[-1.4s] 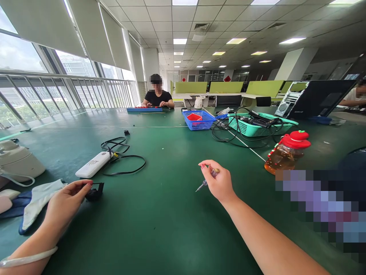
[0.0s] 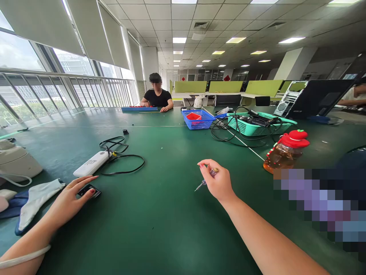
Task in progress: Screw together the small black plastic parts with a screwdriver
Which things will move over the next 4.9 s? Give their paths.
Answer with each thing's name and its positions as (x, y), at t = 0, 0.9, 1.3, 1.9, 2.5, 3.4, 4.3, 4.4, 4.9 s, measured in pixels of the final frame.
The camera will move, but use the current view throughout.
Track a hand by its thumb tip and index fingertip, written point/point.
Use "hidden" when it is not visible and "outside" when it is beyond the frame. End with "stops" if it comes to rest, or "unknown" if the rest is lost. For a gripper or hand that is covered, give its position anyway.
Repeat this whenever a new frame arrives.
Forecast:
small screwdriver: (206, 180) (207, 180) (207, 180) (206, 180) (207, 180) (202, 181) (196, 193) (194, 192) (193, 189)
thin black plastic cover: (91, 190) (91, 189) (91, 189) (91, 188) (93, 191) (184, 175) (180, 175) stops
black plastic housing block: (89, 194) (89, 193) (89, 194) (88, 193) (92, 195) (182, 177) (175, 175) stops
left hand: (95, 186)/(97, 178) (97, 194)/(95, 183) (100, 192)/(97, 184) (98, 190)/(96, 183) (97, 192)/(98, 185) (186, 178)/(184, 174) (177, 180)/(182, 172) stops
right hand: (201, 165)/(198, 168) (201, 165)/(198, 168) (201, 165)/(198, 168) (201, 165)/(198, 168) (201, 165)/(198, 168) (192, 176)/(192, 182) (181, 210)/(198, 202) (182, 205)/(197, 200) (183, 197)/(191, 196)

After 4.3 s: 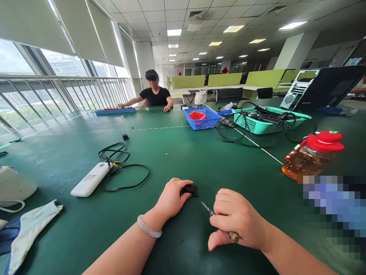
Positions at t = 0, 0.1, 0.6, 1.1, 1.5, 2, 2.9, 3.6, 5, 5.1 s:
small screwdriver: (219, 221) (217, 219) (215, 215) (208, 208) (207, 206) (207, 208) (224, 208) (220, 209) (219, 201) (221, 202)
right hand: (205, 248)/(222, 231) (205, 242)/(220, 228) (205, 229)/(212, 223) (202, 214)/(204, 211) (203, 208)/(203, 211) (202, 210)/(204, 213) (218, 200)/(218, 207) (214, 198)/(208, 202) (216, 194)/(212, 200) (216, 194)/(211, 199)

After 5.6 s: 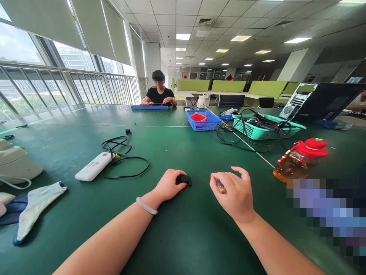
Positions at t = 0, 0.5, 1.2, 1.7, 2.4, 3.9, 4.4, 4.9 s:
small screwdriver: (219, 185) (218, 175) (199, 197) (196, 203) (198, 199) (201, 192) (210, 179) (210, 180)
thin black plastic cover: (185, 179) (186, 178) (186, 177) (186, 178) (185, 176) (187, 175) (188, 172) (196, 175)
right hand: (218, 176)/(214, 181) (218, 168)/(216, 174) (195, 196)/(196, 201) (190, 200)/(195, 205) (192, 196)/(196, 200) (196, 187)/(198, 194) (205, 173)/(207, 182) (206, 172)/(208, 183)

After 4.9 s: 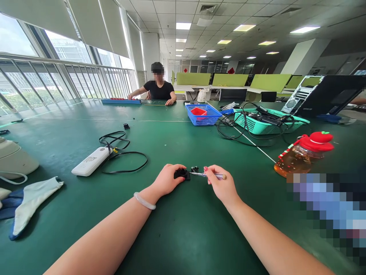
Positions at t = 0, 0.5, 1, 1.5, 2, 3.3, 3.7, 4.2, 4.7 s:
small screwdriver: (209, 175) (208, 179) (200, 186) (206, 178) (217, 169) (220, 176) (216, 182) stops
thin black plastic cover: (194, 169) (194, 169) (194, 169) (194, 169) (194, 169) (192, 188) (140, 196) (96, 184) (88, 187)
black plastic housing block: (182, 175) (183, 175) (183, 175) (183, 176) (184, 175) (166, 181) (139, 186) (99, 193) (98, 194)
left hand: (182, 178)/(186, 169) (183, 179)/(186, 169) (186, 183)/(188, 170) (186, 181)/(188, 170) (176, 169)/(181, 164) (195, 190)/(196, 187) (142, 200)/(145, 192) (97, 181)/(100, 176) (93, 190)/(99, 184)
right hand: (205, 166)/(207, 177) (202, 171)/(204, 182) (192, 184)/(195, 190) (200, 173)/(202, 182) (214, 161)/(214, 170) (219, 164)/(218, 178) (213, 170)/(214, 185) stops

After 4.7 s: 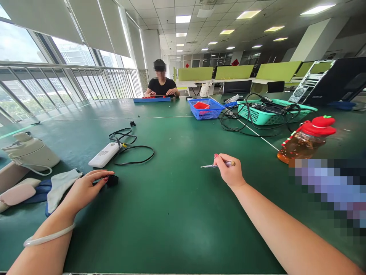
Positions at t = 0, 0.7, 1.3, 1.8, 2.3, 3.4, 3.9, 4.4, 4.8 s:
small screwdriver: (218, 165) (219, 165) (217, 165) (215, 165) (211, 165) (204, 174) (212, 161) (212, 159) (215, 160)
thin black plastic cover: (104, 174) (95, 177) (113, 179) (172, 170) (191, 159) stops
black plastic housing block: (113, 180) (113, 180) (111, 183) (169, 173) (188, 162) stops
left hand: (108, 177)/(112, 174) (101, 177)/(101, 172) (118, 184)/(117, 175) (173, 174)/(176, 169) (192, 165)/(193, 151) (190, 165)/(192, 158) stops
right hand: (215, 155)/(217, 168) (215, 155)/(217, 168) (215, 155)/(217, 168) (211, 156)/(212, 169) (205, 162)/(204, 168) (198, 173)/(200, 178) (210, 153)/(209, 162) (207, 155)/(208, 162) (215, 150)/(213, 161)

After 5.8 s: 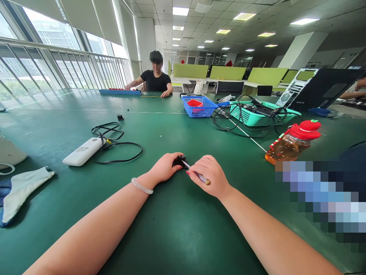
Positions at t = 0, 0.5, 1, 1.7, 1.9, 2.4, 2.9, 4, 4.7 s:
small screwdriver: (196, 172) (204, 164) (209, 161) (204, 167) (202, 169) (204, 166) (209, 159) (203, 158) (207, 160)
thin black plastic cover: (182, 159) (183, 158) (188, 153) (188, 153) (188, 153) (188, 153) (187, 154) (187, 155) (182, 168)
left hand: (181, 166)/(185, 157) (182, 167)/(183, 157) (181, 168)/(185, 157) (181, 171)/(185, 158) (182, 172)/(185, 158) (183, 172)/(186, 158) (179, 158)/(183, 150) (178, 162)/(179, 151) (185, 171)/(186, 168)
right hand: (190, 170)/(192, 176) (198, 158)/(198, 166) (206, 150)/(205, 163) (198, 159)/(199, 172) (195, 162)/(196, 174) (198, 159)/(198, 170) (203, 155)/(202, 162) (200, 158)/(197, 160) (209, 152)/(205, 162)

